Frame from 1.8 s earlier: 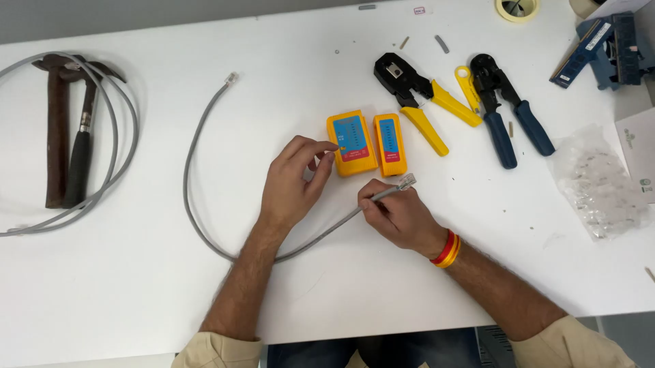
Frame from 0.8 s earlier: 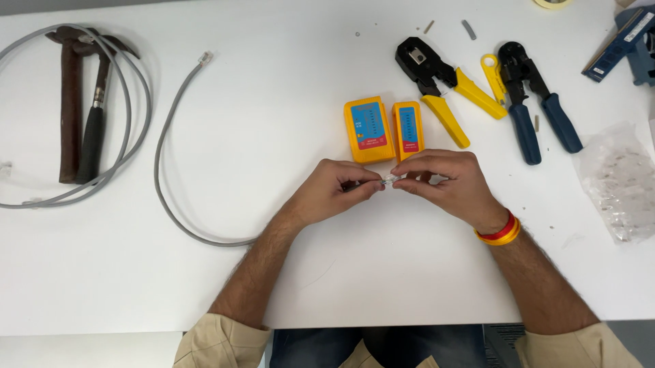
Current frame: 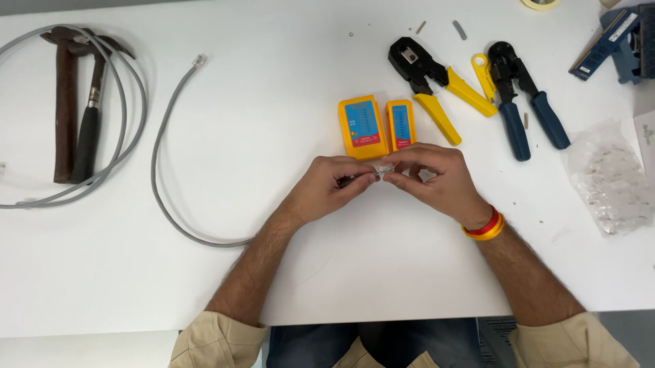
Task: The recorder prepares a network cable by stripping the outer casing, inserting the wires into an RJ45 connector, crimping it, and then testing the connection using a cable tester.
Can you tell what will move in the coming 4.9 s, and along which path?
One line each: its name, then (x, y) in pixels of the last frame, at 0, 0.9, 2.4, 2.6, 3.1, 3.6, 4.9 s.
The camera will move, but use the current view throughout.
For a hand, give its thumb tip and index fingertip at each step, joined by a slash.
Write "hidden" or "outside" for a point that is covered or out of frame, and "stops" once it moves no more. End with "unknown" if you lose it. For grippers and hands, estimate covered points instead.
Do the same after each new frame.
short grey network cable: (195, 239) (189, 237) (245, 249) (248, 252) (262, 289) (242, 272) (242, 272)
wide yellow cable tester main unit: (362, 127) (362, 127) (362, 127) (362, 127) (362, 127) (378, 133) (377, 142)
narrow yellow cable tester remote: (401, 125) (401, 125) (401, 125) (401, 125) (401, 125) (401, 125) (423, 74)
left hand: (370, 180)/(375, 175) (367, 185)/(370, 182) (364, 168)/(372, 152) (364, 167)/(369, 153) (257, 115)/(245, 92) (393, 162)/(355, 100) (385, 181)/(378, 101)
right hand: (388, 179)/(385, 161) (385, 187)/(388, 138) (394, 161)/(391, 153) (386, 168)/(390, 147) (438, 244)/(433, 213) (438, 213)/(446, 183) (423, 82)/(411, 83)

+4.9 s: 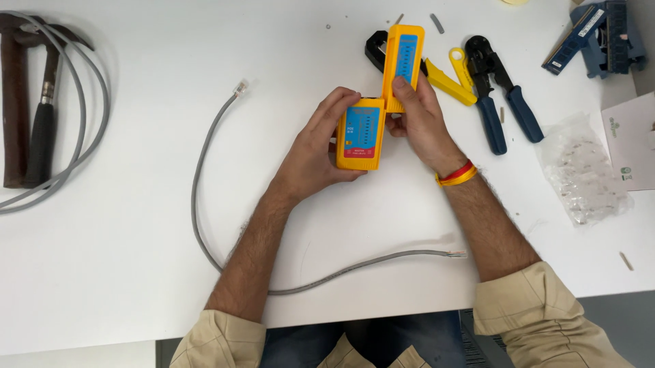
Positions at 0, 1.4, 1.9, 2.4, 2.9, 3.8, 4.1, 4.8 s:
short grey network cable: (221, 271) (221, 271) (221, 271) (221, 271) (221, 271) (222, 250) (221, 249) (259, 253)
wide yellow cable tester main unit: (360, 134) (360, 133) (351, 121) (324, 105) (318, 103) (322, 93) (315, 86) (266, 52)
narrow yellow cable tester remote: (403, 67) (401, 65) (386, 78) (353, 95) (347, 84) (353, 82) (345, 73) (294, 51)
left hand: (367, 173)/(360, 94) (365, 173)/(361, 96) (365, 165)/(351, 87) (352, 135)/(305, 72) (330, 108)/(306, 89) (344, 112)/(302, 72) (332, 97)/(294, 69) (288, 98)/(258, 55)
right hand: (401, 77)/(389, 78) (396, 78)/(388, 69) (377, 96)/(373, 80) (373, 108)/(365, 110) (436, 290)/(436, 229) (381, 114)/(375, 104) (379, 104)/(367, 106) (369, 106)/(361, 111)

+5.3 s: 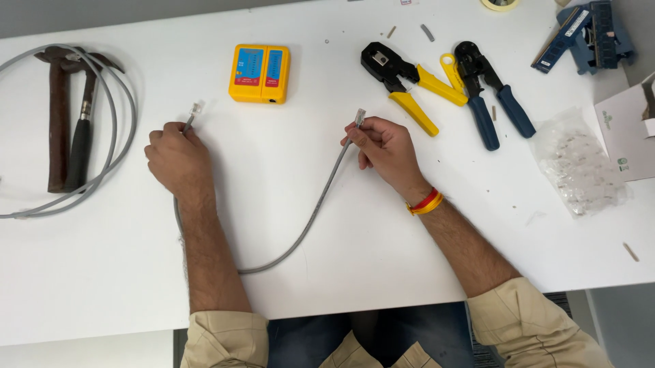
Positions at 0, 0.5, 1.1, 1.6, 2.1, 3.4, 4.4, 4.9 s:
short grey network cable: (244, 272) (259, 277) (281, 278) (275, 280) (111, 289) (214, 225) (207, 214) (212, 217)
yellow-handled crimping tool: (404, 82) (404, 82) (404, 82) (404, 76) (402, 73) (411, 71) (418, 107) (427, 114)
left hand: (189, 136)/(181, 133) (252, 121)/(240, 108) (342, 132)/(347, 115) (350, 149)/(355, 130) (234, 173)/(234, 166) (337, 140)/(338, 125) (359, 131)/(372, 138) (359, 134)/(370, 137)
right hand: (352, 131)/(348, 135) (343, 140)/(344, 140) (393, 102)/(396, 93) (403, 107)/(424, 76) (400, 105)/(422, 74) (401, 103)/(426, 98) (429, 148)/(398, 130) (429, 170)/(405, 137)

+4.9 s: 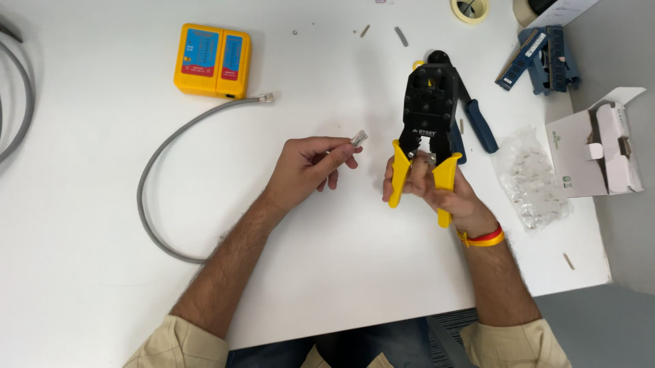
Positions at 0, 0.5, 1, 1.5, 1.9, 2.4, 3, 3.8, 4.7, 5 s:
short grey network cable: (161, 245) (150, 262) (139, 261) (133, 263) (124, 261) (135, 253) (136, 260) (171, 247) (168, 254) (165, 257)
yellow-handled crimping tool: (427, 137) (406, 152) (400, 154) (400, 161) (398, 175) (396, 167) (395, 186) (417, 209) stops
left hand: (348, 149)/(357, 152) (339, 142)/(351, 133) (342, 150)/(350, 135) (343, 161)/(357, 153) (344, 176)/(352, 175) (355, 163)/(348, 142) (354, 168)/(351, 161) (386, 169)/(385, 158) (379, 174)/(361, 166) (381, 192)/(398, 164)
right hand: (426, 197)/(402, 159) (404, 174)/(435, 151) (416, 186)/(426, 138) (417, 189)/(420, 136) (422, 206)/(410, 150) (418, 203)/(396, 175) (430, 231)/(390, 190) (442, 260)/(407, 208) (454, 275)/(411, 210) (458, 268)/(416, 210)

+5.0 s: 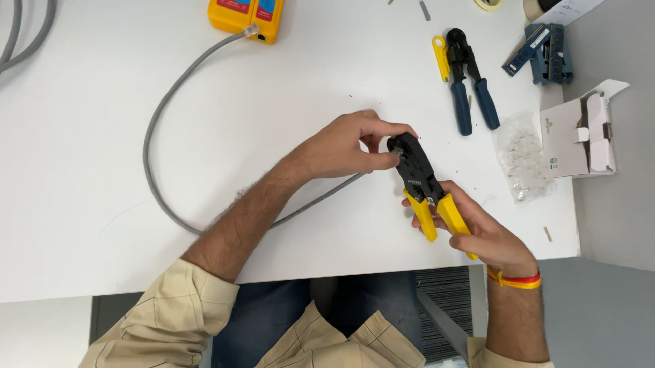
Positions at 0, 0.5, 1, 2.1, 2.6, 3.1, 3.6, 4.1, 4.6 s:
short grey network cable: (161, 201) (158, 200) (159, 198) (165, 188) (157, 185) (156, 186) (155, 186) (154, 185) (161, 191)
yellow-handled crimping tool: (424, 188) (424, 193) (426, 194) (429, 171) (430, 150) (428, 152) (428, 160) (434, 176) (442, 177)
left hand: (394, 163)/(414, 138) (386, 165)/(413, 141) (390, 167)/(411, 148) (404, 133)/(398, 133) (397, 109)/(397, 109) (397, 112)/(397, 113) (399, 118)/(400, 143) (409, 149)/(401, 166) (415, 160)/(415, 174)
right hand: (458, 246)/(422, 187) (467, 245)/(422, 196) (470, 246)/(426, 194) (437, 218)/(416, 171) (423, 189)/(410, 157) (424, 191)/(418, 153) (429, 198)/(445, 164) (438, 204)/(460, 163) (451, 206)/(483, 153)

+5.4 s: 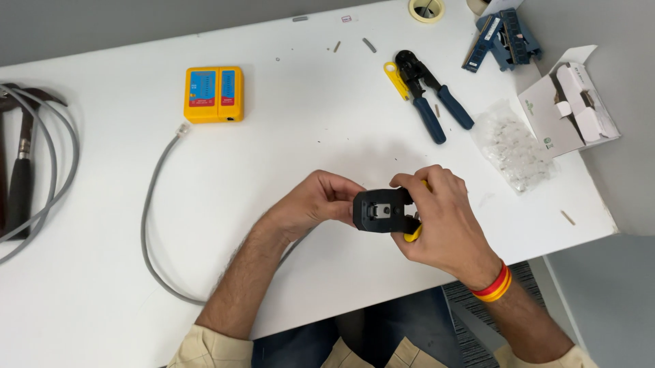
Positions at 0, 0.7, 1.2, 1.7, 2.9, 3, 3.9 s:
short grey network cable: (166, 286) (170, 300) (181, 302) (168, 287) (189, 297) (186, 297) (299, 310)
yellow-handled crimping tool: (397, 211) (408, 212) (401, 211) (397, 211) (402, 172) (401, 175) (357, 123)
left hand: (359, 213)/(369, 201) (352, 227)/(373, 215) (355, 185)/(360, 184) (364, 184)/(350, 184) (146, 159)/(92, 147) (142, 164)/(119, 155) (301, 127)/(311, 111)
right hand: (393, 232)/(391, 183) (407, 218)/(405, 189) (382, 224)/(385, 189) (379, 222)/(393, 203) (408, 180)/(375, 162) (406, 183)/(375, 163) (373, 112)/(328, 114)

